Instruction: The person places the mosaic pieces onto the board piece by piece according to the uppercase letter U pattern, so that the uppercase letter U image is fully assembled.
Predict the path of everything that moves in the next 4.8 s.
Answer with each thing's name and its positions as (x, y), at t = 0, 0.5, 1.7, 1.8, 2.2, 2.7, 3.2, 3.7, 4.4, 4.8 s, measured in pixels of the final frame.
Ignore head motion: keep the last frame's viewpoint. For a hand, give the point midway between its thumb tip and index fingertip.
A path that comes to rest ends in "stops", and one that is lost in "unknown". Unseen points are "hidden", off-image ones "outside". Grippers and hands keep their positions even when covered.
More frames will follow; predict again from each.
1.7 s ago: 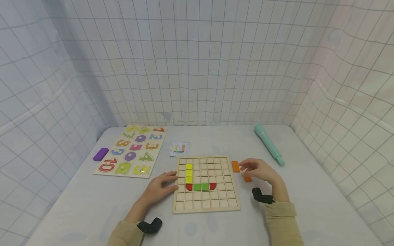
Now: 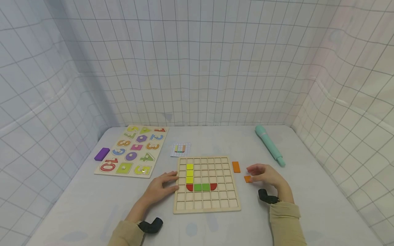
orange square mosaic piece: (248, 179) (248, 179) (248, 179) (248, 179) (246, 177) (242, 173) (230, 168) (217, 172) (213, 178) (213, 179)
right hand: (242, 174) (242, 175) (242, 178) (242, 178) (241, 176) (237, 172) (225, 168) (211, 172) (206, 177) (206, 177)

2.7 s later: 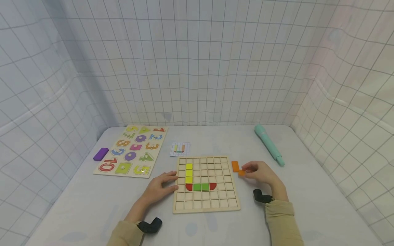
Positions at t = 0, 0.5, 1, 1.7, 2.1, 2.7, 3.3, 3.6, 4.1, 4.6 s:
orange square mosaic piece: (241, 172) (229, 168) (217, 172) (212, 178) stops
right hand: (236, 172) (224, 168) (211, 172) (206, 177) (206, 177) (207, 175) (218, 167) (223, 165) (227, 165) (229, 166)

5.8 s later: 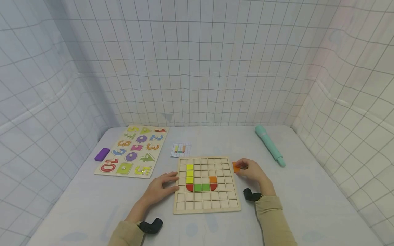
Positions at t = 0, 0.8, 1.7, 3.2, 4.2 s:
orange square mosaic piece: (237, 169) (237, 170) (237, 169) (217, 168) (212, 172)
right hand: (231, 169) (231, 170) (231, 169) (210, 167) (205, 171)

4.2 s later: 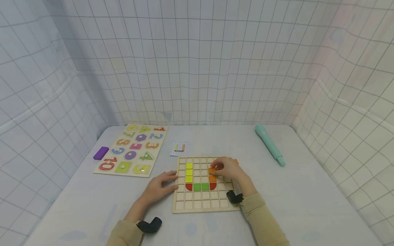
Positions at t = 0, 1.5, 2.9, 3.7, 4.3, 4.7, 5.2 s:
right hand: (205, 170) (220, 155) (226, 157) (225, 160) stops

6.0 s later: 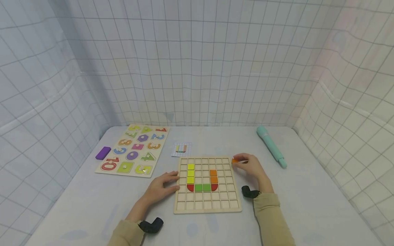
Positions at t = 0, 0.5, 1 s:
orange square mosaic piece: (235, 161) (227, 159) (219, 161)
right hand: (227, 160) (219, 158) (211, 161)

